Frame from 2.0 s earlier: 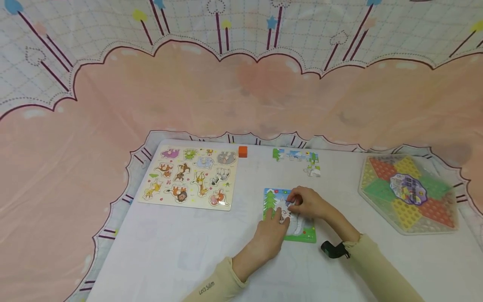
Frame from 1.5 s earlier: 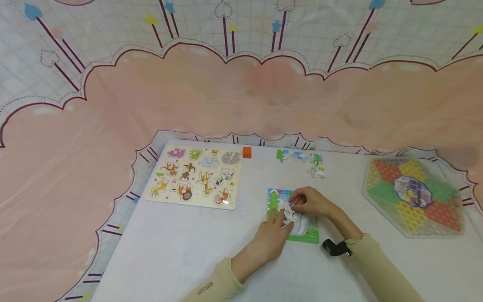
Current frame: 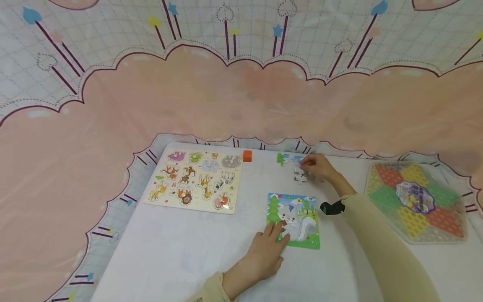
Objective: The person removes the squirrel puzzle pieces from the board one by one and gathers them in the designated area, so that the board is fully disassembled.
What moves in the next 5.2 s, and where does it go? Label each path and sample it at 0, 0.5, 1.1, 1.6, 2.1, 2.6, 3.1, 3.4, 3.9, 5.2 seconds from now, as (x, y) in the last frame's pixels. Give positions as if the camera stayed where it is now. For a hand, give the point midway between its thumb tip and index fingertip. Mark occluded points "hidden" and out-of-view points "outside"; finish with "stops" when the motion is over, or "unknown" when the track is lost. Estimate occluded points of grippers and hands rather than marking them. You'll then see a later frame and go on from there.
green treetop puzzle piece: (277, 213) (277, 213) (277, 213) (277, 213) (277, 213) (277, 213) (278, 213) (278, 213) (278, 212) (285, 172)
right hand: (296, 166) (295, 166) (295, 174) (296, 176) (289, 183) (277, 211) (276, 218) (276, 216) (278, 211) (284, 171)

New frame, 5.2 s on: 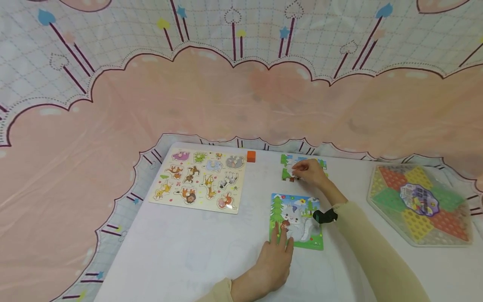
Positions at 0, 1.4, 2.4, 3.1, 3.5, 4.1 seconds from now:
squirrel tail puzzle piece: (312, 235) (312, 235) (312, 235) (312, 235) (315, 232) (314, 225)
right hand: (287, 171) (285, 170) (285, 173) (306, 216) (306, 232) (307, 219)

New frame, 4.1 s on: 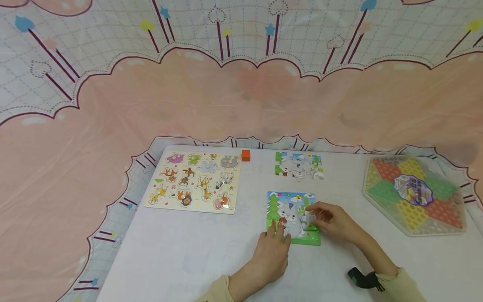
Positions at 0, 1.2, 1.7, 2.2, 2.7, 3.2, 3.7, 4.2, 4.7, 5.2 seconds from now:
squirrel tail puzzle piece: (309, 221) (318, 184) stops
right hand: (303, 216) (317, 183) (317, 184) (317, 184) (313, 188) (305, 200) (306, 200) (288, 224) (286, 230) (287, 232)

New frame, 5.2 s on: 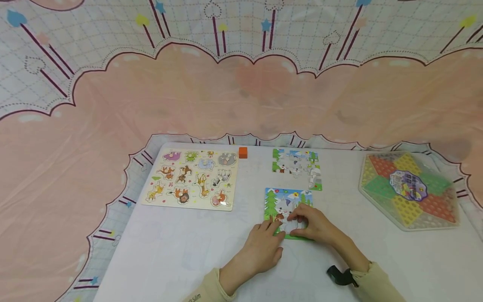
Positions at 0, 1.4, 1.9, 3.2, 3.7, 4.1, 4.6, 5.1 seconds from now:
squirrel body puzzle piece: (290, 226) (295, 182) stops
right hand: (284, 228) (294, 179) (293, 179) (293, 183) (294, 183) (296, 181) (286, 190) (272, 215)

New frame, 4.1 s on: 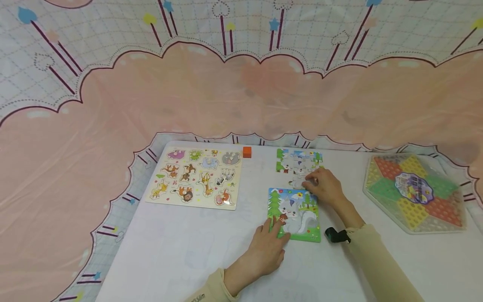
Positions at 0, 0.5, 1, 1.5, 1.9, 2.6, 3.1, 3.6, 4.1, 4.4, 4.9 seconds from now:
tree trunk and acorn puzzle piece: (278, 221) (278, 221) (278, 221) (278, 223) (278, 223) (280, 222) (279, 222) (282, 188) (283, 178) stops
left hand: (281, 243) (281, 243) (282, 244) (275, 247) (267, 225) stops
right hand: (300, 181) (290, 191) (276, 215) (274, 217) (274, 217) (274, 221) (274, 218) (279, 183) (276, 173) (275, 175) (276, 177)

